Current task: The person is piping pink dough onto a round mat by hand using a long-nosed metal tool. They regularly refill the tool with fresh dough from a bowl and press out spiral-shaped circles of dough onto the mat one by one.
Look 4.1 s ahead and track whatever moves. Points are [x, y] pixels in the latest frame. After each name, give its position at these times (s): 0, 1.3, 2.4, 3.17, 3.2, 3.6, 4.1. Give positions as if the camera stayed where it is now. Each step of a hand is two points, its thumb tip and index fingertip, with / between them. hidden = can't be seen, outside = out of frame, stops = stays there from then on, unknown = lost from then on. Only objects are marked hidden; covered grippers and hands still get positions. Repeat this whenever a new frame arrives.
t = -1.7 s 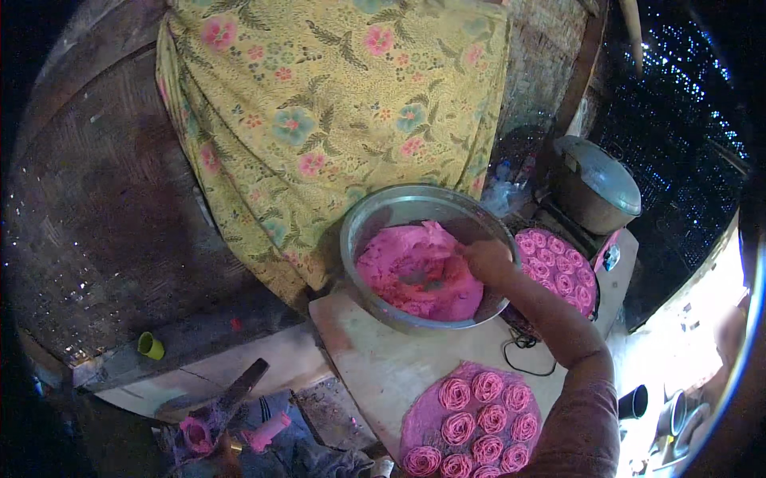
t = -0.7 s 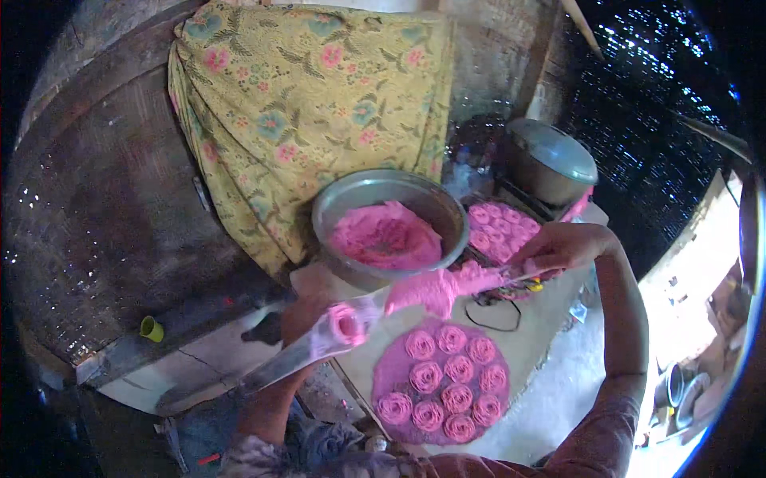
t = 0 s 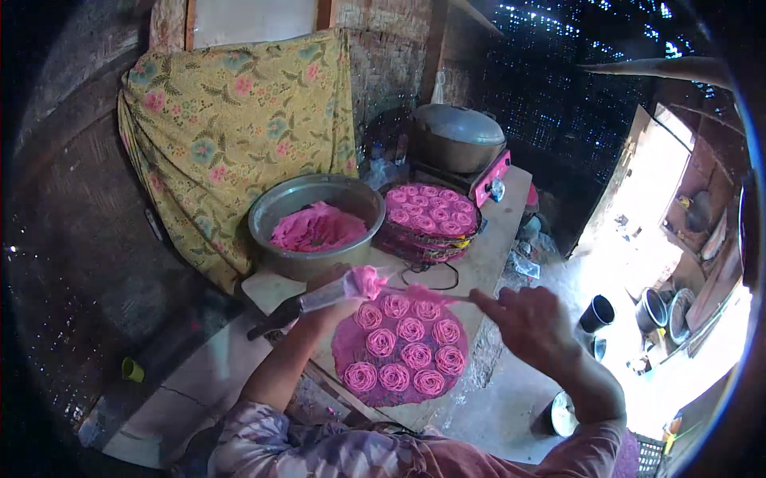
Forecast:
wooden press holder with brass barrel: [359, 286] [352, 280] [177, 310] [363, 356] [359, 358] [355, 367] [362, 309]
wooden press plunger with long handle: [285, 317] [302, 325] [257, 352] [411, 323] [407, 325] [400, 336] [388, 273]
wooden dough spatula: [431, 295] [388, 250] [359, 222] stops
left hand: [375, 297]/[366, 281] [365, 284]/[363, 277] [192, 315]/[189, 309] [382, 371]/[385, 354] [382, 374]/[385, 358] [383, 397]/[386, 366] [282, 232]/[317, 220]
right hand: [498, 315]/[477, 295] [441, 302]/[431, 263] [329, 275]/[319, 258] [416, 362]/[415, 296] [412, 366]/[408, 300] [460, 365]/[415, 363] [442, 298]/[410, 326]

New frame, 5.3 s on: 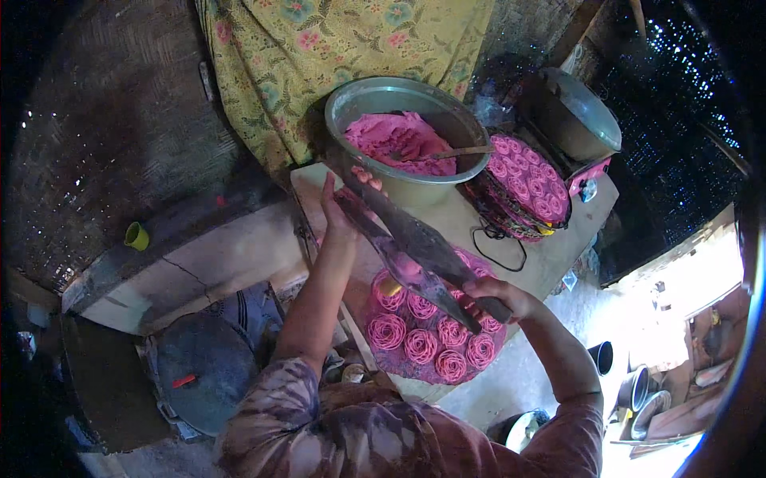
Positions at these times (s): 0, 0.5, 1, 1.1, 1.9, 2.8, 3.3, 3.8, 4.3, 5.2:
wooden press holder with brass barrel: [403, 270] [396, 259] [232, 284] [214, 313] [244, 330] [422, 341] [396, 343] [355, 346] [229, 348] [221, 365]
wooden press plunger with long handle: [425, 245] [402, 242] [243, 256] [227, 290] [258, 319] [433, 345] [409, 346] [372, 346] [241, 329] [224, 347]
round pink mesh mat: outside outside outside outside outside outside outside outside [572, 383] [433, 312]
left hand: [326, 172]/[355, 170] [318, 164]/[338, 171] [86, 257]/[117, 251] [84, 297]/[116, 292] [109, 275]/[146, 282] [432, 248]/[448, 278] [369, 231]/[404, 261] [212, 212]/[272, 229] [71, 296]/[96, 298] [73, 313]/[105, 322]
right hand: [468, 285]/[456, 302] [447, 280]/[432, 286] [415, 286]/[404, 274] [416, 284]/[405, 272] [508, 333]/[509, 329] outside outside outside [592, 305]/[597, 279] [489, 330]/[494, 318]

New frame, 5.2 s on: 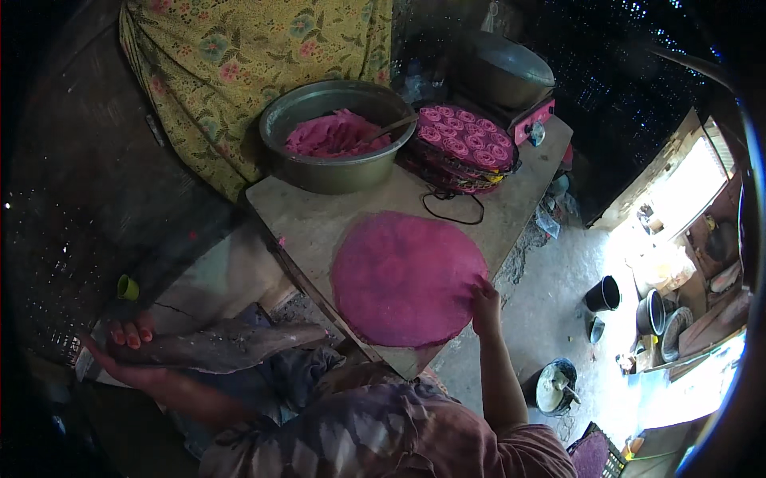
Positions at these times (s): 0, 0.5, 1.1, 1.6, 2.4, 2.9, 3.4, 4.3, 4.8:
wooden press holder with brass barrel: [221, 362] [288, 359] [402, 297] [405, 300] [401, 286] [446, 295] [458, 292] [452, 286] [476, 285]
wooden press plunger with long handle: [221, 345] [288, 343] [419, 273] [418, 278] [410, 274] [455, 282] [467, 283] [461, 277] [484, 277]
left hand: [85, 340]/[114, 340] [122, 257]/[154, 293] [334, 206]/[360, 207] [324, 208]/[348, 209] [329, 197]/[352, 203] [381, 210]/[405, 217] [389, 202]/[410, 211] [393, 189]/[411, 201] [420, 192]/[436, 202]
right hand: [472, 286]/[474, 274] [466, 289]/[485, 264] [465, 305]/[443, 330] [472, 309]/[464, 341] [457, 312]/[452, 329] [500, 311]/[491, 343] [510, 315]/[505, 346] [502, 305]/[487, 335] [522, 301]/[511, 334]

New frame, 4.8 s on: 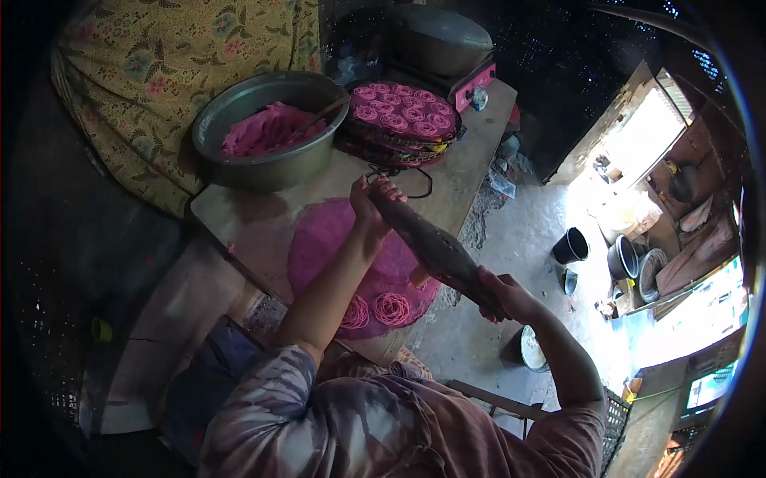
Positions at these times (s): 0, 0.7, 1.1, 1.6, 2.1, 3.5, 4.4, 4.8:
wooden press holder with brass barrel: [433, 259] [447, 264] [429, 250] [441, 230] [442, 223] [457, 224] [473, 221] [372, 281]
wooden press plunger with long handle: [440, 250] [453, 258] [435, 245] [446, 224] [447, 218] [463, 220] [479, 217] [381, 271]
left hand: [361, 174]/[379, 181] [373, 188]/[389, 192] [367, 165]/[382, 172] [375, 154]/[387, 159] [371, 150]/[383, 153] [435, 210]/[433, 244] [413, 241]/[405, 228] [417, 297]/[437, 277]
right hand: [484, 269]/[480, 303] [493, 273]/[496, 305] [473, 259]/[467, 291] [479, 233]/[480, 268] [480, 223]/[485, 261] [492, 234]/[485, 259] [511, 238]/[503, 268] [446, 287]/[460, 277]

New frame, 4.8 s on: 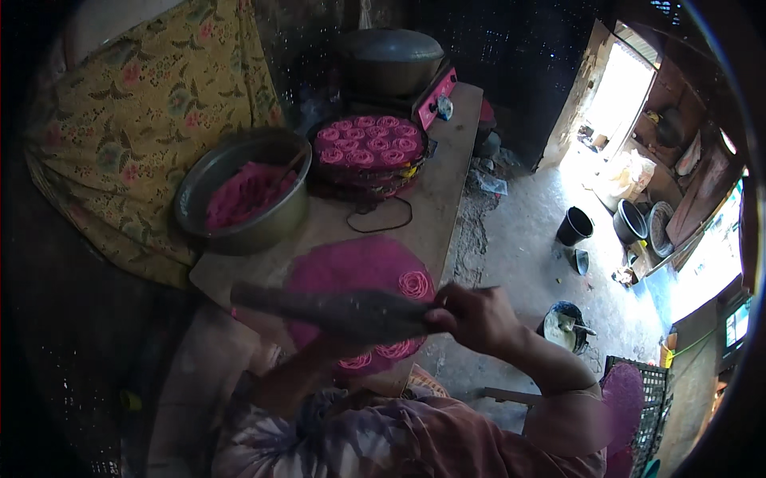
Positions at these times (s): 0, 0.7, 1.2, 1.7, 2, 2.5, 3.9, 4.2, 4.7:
wooden press holder with brass barrel: [357, 325] [305, 312] [114, 324] [170, 288] [185, 286] [194, 288] [247, 258] [231, 245] [233, 253]
wooden press plunger with long handle: [363, 314] [299, 291] [177, 209] [201, 284] [210, 278] [221, 271] [228, 317] [249, 307] [235, 312]
wooden dough spatula: [288, 168] [288, 168] [279, 175] [269, 182] [285, 182] [268, 195] [253, 221] [239, 217] [273, 244]
left hand: [404, 332]/[420, 309] [346, 330]/[339, 323] [124, 327]/[112, 294] [198, 280]/[166, 271] [193, 266]/[178, 258] [210, 270]/[183, 265] [260, 254]/[247, 238] [271, 231]/[253, 211] [262, 246]/[246, 235]
right hand: [427, 319]/[444, 304] [272, 310]/[264, 269] [276, 109]/[244, 124] [290, 175]/[288, 167] [303, 168]/[305, 164] [280, 194]/[276, 191] [321, 210]/[304, 194] [300, 210]/[301, 198] [336, 232]/[336, 216]

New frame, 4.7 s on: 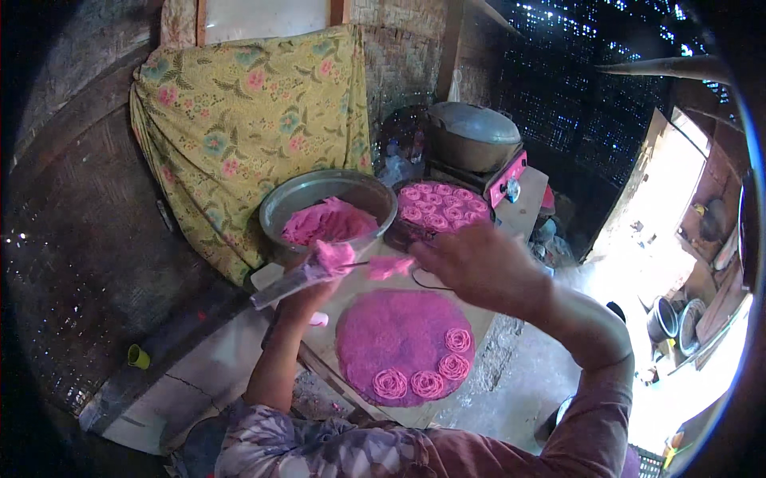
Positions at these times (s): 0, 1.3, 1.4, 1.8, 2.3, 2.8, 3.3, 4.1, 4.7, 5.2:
wooden press holder with brass barrel: [321, 268] [317, 272] [315, 269] [303, 265] [275, 263] [179, 307] [375, 333] [392, 364] [379, 368] [382, 340]
wooden press plunger with long handle: [305, 317] [302, 322] [306, 319] [278, 314] [258, 317] [276, 332] [477, 317] [435, 337] [432, 312] [397, 312]
wooden dough spatula: [389, 265] [398, 274] [376, 253] [360, 273] [340, 209] [372, 229] stops
left hand: [349, 270]/[338, 256] [332, 272]/[331, 269] [336, 270]/[331, 265] [330, 258]/[312, 246] [283, 264]/[273, 256] [190, 309]/[191, 292] [382, 339]/[377, 323] [416, 400]/[425, 368] [309, 242]/[373, 209] [312, 272]/[328, 267]
right hand: [439, 269]/[442, 258] [451, 281]/[441, 267] [438, 275]/[418, 251] [399, 312]/[382, 288] [366, 239]/[356, 222] [311, 283]/[289, 304] [493, 299]/[476, 283] [437, 377]/[435, 304] [495, 368]/[420, 395] [430, 332]/[414, 348]

